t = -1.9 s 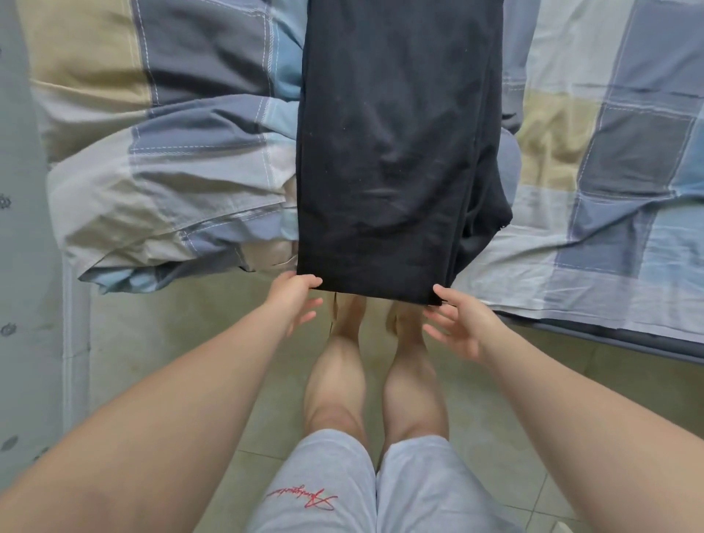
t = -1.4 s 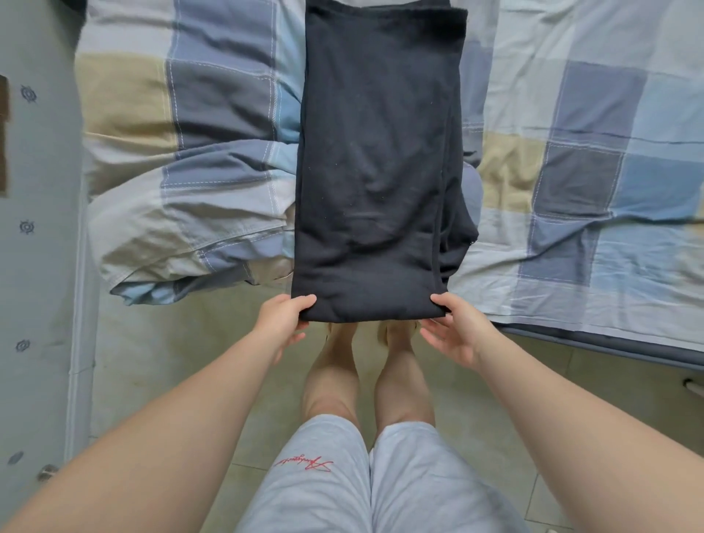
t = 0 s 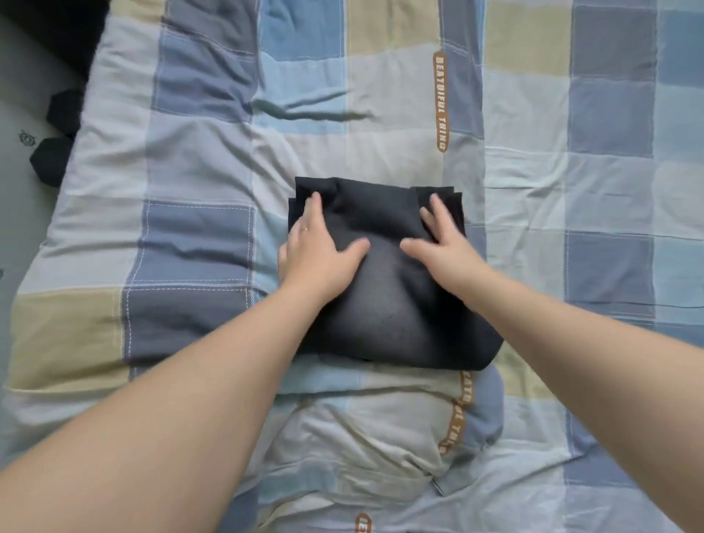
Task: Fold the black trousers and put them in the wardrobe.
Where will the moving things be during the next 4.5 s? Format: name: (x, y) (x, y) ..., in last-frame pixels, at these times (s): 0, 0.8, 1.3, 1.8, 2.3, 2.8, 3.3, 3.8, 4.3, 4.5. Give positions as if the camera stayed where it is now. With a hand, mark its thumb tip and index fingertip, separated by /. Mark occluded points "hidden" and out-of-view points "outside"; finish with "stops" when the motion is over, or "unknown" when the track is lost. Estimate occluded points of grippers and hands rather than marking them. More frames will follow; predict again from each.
black trousers: (385, 275) (379, 278) (394, 409) outside hidden hidden hidden hidden hidden hidden
left hand: (363, 238)/(316, 196) (350, 258)/(287, 226) (348, 361)/(304, 324) outside unknown
right hand: (401, 241)/(429, 196) (404, 266)/(443, 238) (442, 403)/(438, 396) outside unknown

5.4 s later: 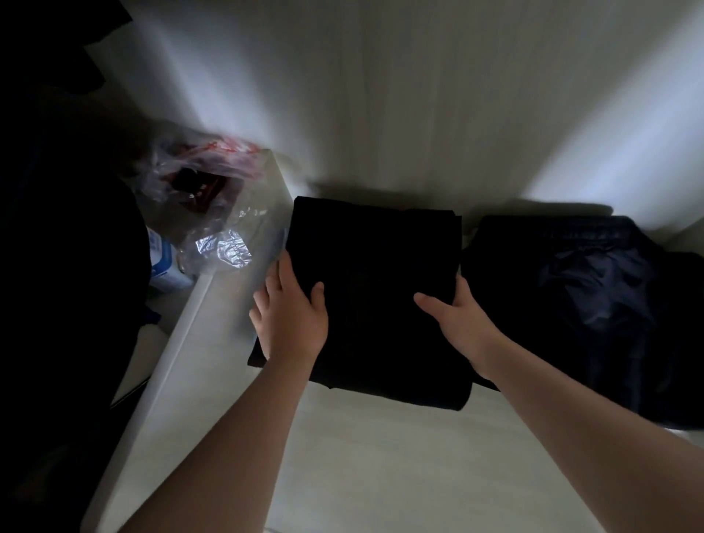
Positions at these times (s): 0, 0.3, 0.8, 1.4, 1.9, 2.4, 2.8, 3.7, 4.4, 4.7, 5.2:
black trousers: (371, 299) (366, 300) (352, 270) (354, 272) (354, 272) (354, 272) (354, 272) hidden hidden hidden hidden
left hand: (318, 284)/(285, 256) (385, 411)/(347, 356) (328, 355)/(331, 302) (440, 495)/(404, 422) outside unknown
right hand: (415, 291)/(440, 263) (417, 338)/(438, 302) (401, 303)/(416, 271) (470, 477)/(491, 417) outside unknown

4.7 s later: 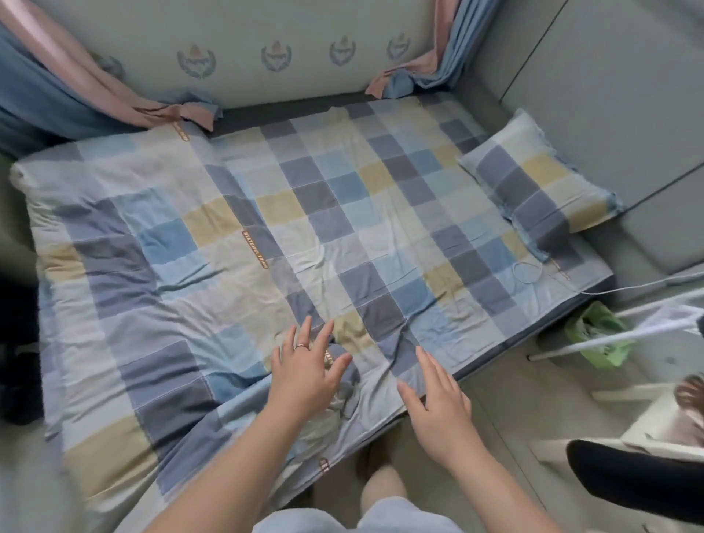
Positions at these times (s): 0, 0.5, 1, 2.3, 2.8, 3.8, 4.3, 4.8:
black trousers with white drawstring: (644, 479) (644, 479) (644, 479) outside outside (551, 268) (555, 227) (626, 211)
left hand: (345, 350)/(330, 317) (490, 377)/(476, 334) outside outside outside (541, 186)/(528, 190) (554, 147)/(549, 146) (646, 181)/(584, 147)
right hand: (402, 377)/(418, 342) (532, 419)/(555, 392) outside outside outside (598, 245)/(558, 227) (551, 216)/(555, 223) (611, 138)/(610, 148)

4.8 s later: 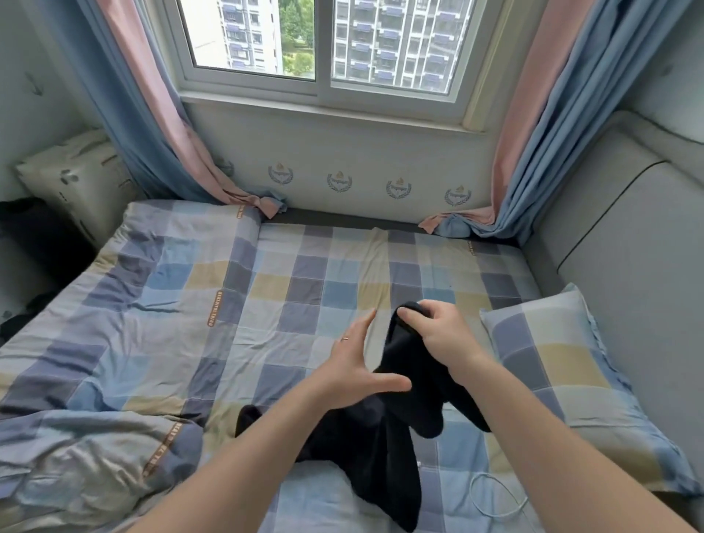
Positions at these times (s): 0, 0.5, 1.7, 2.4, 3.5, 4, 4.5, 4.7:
black trousers with white drawstring: (391, 412) (398, 369) (398, 396) (395, 355) (431, 374) (381, 401) (362, 409) (354, 412)
left hand: (413, 380)/(381, 309) (395, 271)/(398, 272) (413, 352)/(413, 343) (384, 269)/(390, 270) (411, 346)/(401, 336) (362, 314)/(365, 294) (335, 329)/(357, 301) (282, 351)/(308, 334)
right hand: (398, 308)/(397, 320) (407, 307)/(411, 278) (420, 285)/(405, 291) (376, 377)/(379, 349) (447, 286)/(417, 301) (475, 317)/(480, 310) (399, 339)/(389, 340) (426, 333)/(408, 322)

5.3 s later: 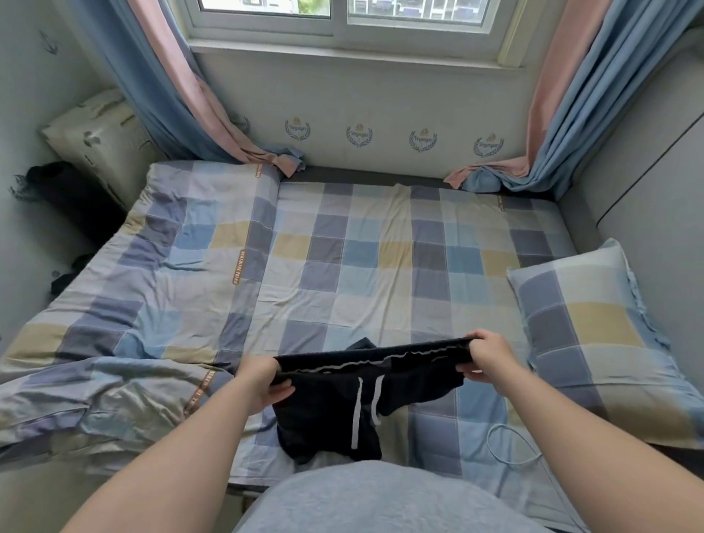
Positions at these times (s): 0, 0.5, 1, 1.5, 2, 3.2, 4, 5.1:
black trousers with white drawstring: (352, 401) (353, 341) (377, 213) outside outside outside outside outside
left hand: (276, 372)/(282, 366) (286, 291)/(279, 276) (239, 53)/(236, 62) outside unknown
right hand: (477, 351)/(459, 343) (460, 286)/(462, 265) (535, 32)/(538, 33) outside unknown

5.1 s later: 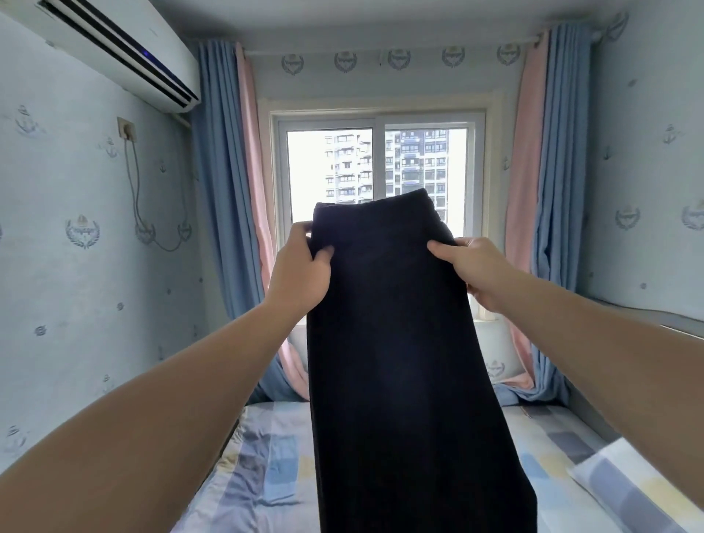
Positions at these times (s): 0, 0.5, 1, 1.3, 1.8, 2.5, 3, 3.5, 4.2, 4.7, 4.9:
black trousers with white drawstring: (401, 379) (356, 432) outside outside outside outside outside outside outside outside outside
left hand: (326, 243)/(318, 223) (303, 354)/(301, 344) (296, 444)/(295, 442) (295, 467)/(287, 464) (312, 520)/(305, 507) outside outside outside outside outside outside
right hand: (427, 244)/(431, 248) (361, 350)/(360, 354) (334, 442)/(334, 447) (330, 462)/(337, 460) (333, 513)/(337, 500) outside outside outside outside outside outside

